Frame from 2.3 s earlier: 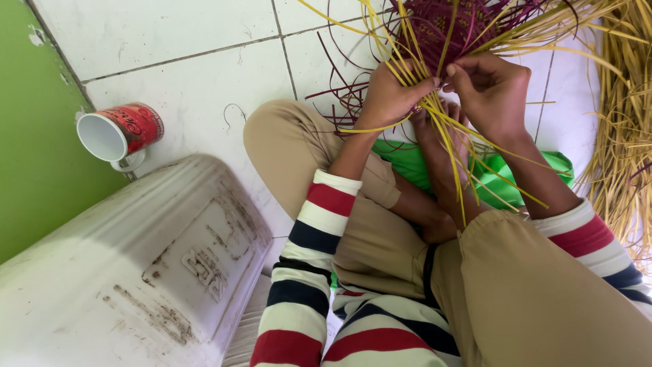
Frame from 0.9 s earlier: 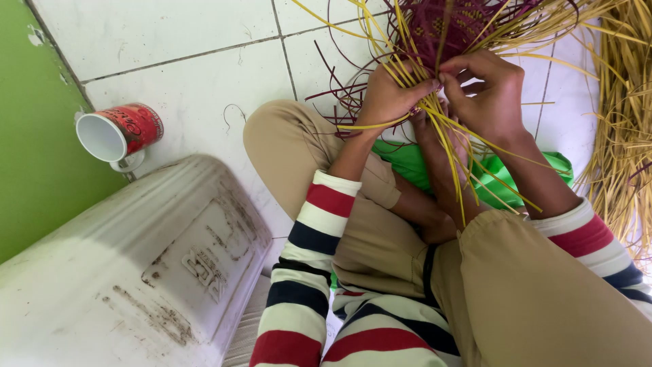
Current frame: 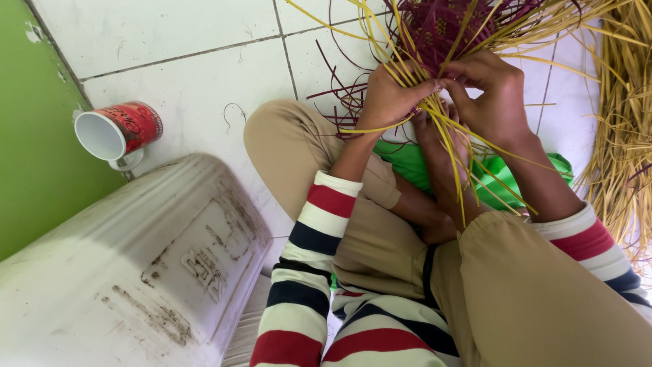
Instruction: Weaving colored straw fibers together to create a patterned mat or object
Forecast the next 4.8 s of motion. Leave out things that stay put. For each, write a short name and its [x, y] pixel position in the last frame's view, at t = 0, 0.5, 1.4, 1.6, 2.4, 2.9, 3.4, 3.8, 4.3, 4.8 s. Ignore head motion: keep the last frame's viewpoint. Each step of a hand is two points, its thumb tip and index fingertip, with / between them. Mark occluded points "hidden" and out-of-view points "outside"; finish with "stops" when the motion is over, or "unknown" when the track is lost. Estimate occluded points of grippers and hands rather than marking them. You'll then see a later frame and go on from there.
maroon and yellow straw weaving: [440, 49] [441, 50] [443, 43] [445, 41] [451, 34] [458, 33] [457, 29] stops
left hand: [439, 82]/[436, 74] [438, 85]/[435, 77] [442, 77]/[433, 55] [444, 78]/[437, 65] [421, 80]/[431, 73] [444, 65]/[432, 73] [446, 62]/[437, 63] [433, 57]/[432, 64] [433, 69]/[427, 68] [438, 64]/[435, 56]
right hand: [445, 78]/[443, 71] [450, 75]/[439, 67] [413, 154]/[409, 142] [467, 151]/[427, 146] [454, 73]/[450, 64] [459, 73]/[451, 67] stops

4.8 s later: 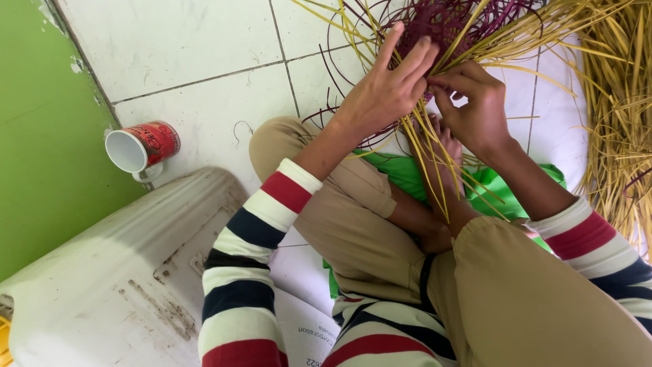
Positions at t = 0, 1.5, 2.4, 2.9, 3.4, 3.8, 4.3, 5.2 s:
maroon and yellow straw weaving: [433, 49] [418, 66] [419, 69] [416, 71] [419, 67] [419, 68] [417, 70] [423, 63]
left hand: [418, 82]/[415, 75] [415, 104]/[405, 104] [420, 101]/[416, 103] [418, 101]/[418, 106] [417, 96]/[418, 101] [419, 97]/[421, 97] [422, 98]/[424, 95] [424, 96]/[423, 89]
right hand: [436, 85]/[429, 80] [421, 90]/[417, 85] [422, 97]/[422, 91] [429, 114]/[431, 113] [462, 128]/[441, 127] [429, 94]/[432, 93] [428, 89]/[425, 92] [434, 82]/[437, 80]

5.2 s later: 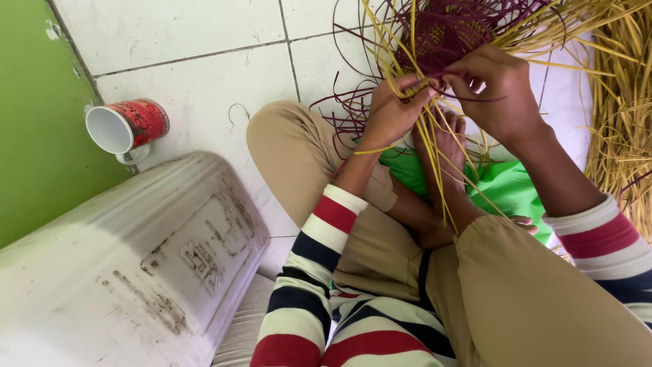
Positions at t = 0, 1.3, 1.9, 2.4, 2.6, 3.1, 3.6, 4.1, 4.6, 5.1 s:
left hand: [436, 88]/[434, 81] [435, 87]/[435, 82] [408, 101]/[396, 90] [408, 104]/[403, 100] [408, 102]/[408, 100] [409, 104]/[409, 97] [414, 105]/[411, 99] stops
right hand: [449, 74]/[452, 72] [444, 85]/[436, 77] [446, 79]/[437, 72] [453, 78]/[438, 71] [458, 70]/[455, 70] [439, 119]/[440, 99] [417, 96]/[415, 93] [416, 97]/[425, 90] [425, 118]/[420, 111] [413, 101]/[418, 90]

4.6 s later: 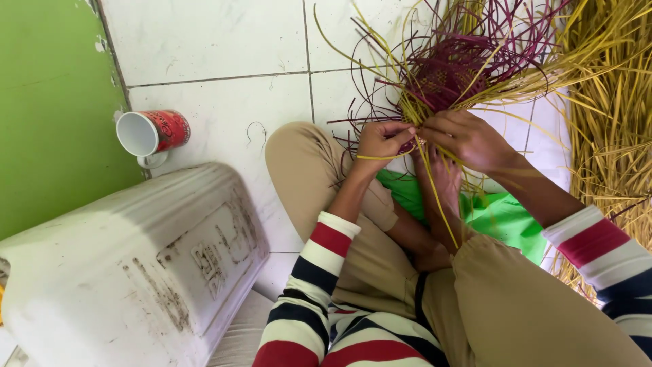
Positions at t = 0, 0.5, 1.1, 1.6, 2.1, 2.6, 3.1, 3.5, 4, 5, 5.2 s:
left hand: [414, 131]/[414, 127] [417, 130]/[417, 129] [419, 133]/[412, 127] [421, 130]/[418, 126] [417, 122]/[417, 123] [425, 124]/[423, 125] [425, 129]/[419, 128] [427, 123]/[423, 127] [429, 124]/[427, 118] [430, 125]/[421, 125] [433, 124]/[427, 119]
right hand: [426, 141]/[422, 135] [416, 126]/[421, 118] [422, 123]/[422, 118] [427, 125]/[429, 120] [430, 140]/[427, 135] [426, 115]/[428, 110] [434, 119]/[432, 118] [446, 100]/[441, 97] [433, 125]/[430, 122] [435, 113]/[435, 116] [435, 107]/[434, 108]

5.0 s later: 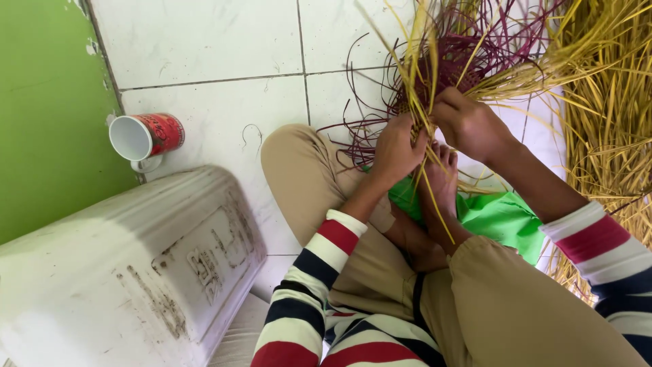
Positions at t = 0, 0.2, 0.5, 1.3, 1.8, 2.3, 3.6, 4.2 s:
maroon and yellow straw weaving: [442, 77] [444, 78] [444, 78] [436, 83] [432, 83] [430, 84] [444, 80] [446, 75]
left hand: [429, 128]/[419, 127] [431, 127]/[425, 122] [431, 124]/[429, 122] [426, 120]/[426, 125] [429, 124]/[424, 127] [426, 122]/[423, 118] [443, 114]/[431, 122] [435, 105]/[420, 128]
right hand: [433, 116]/[434, 119] [434, 110]/[432, 111] [431, 113]/[429, 107] [433, 128]/[437, 128] [438, 107]/[432, 104] [435, 130]/[431, 125] [411, 154]/[441, 154] [493, 185]/[502, 166]

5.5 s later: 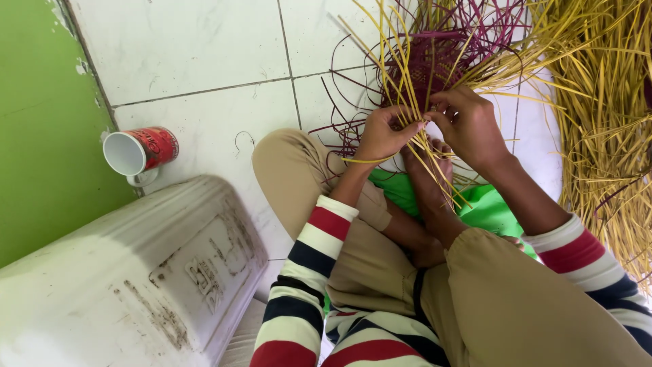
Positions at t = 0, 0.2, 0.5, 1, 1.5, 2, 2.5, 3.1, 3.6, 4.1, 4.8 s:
left hand: [424, 123]/[422, 114] [425, 121]/[422, 113] [425, 119]/[422, 111] [419, 115]/[418, 110] [420, 117]/[421, 111] [418, 116]/[421, 113] [426, 122]/[424, 114] [423, 119]/[425, 116] [411, 104]/[396, 125] [408, 99]/[387, 123] [403, 108]/[407, 113]
right hand: [431, 110]/[432, 100] [428, 111]/[427, 106] [429, 106]/[423, 102] [427, 125]/[425, 121] [434, 145]/[433, 138] [463, 125]/[459, 130] [427, 139]/[430, 135] [442, 106]/[438, 108] [443, 103]/[434, 117] [416, 153]/[421, 156] [429, 95]/[423, 88]

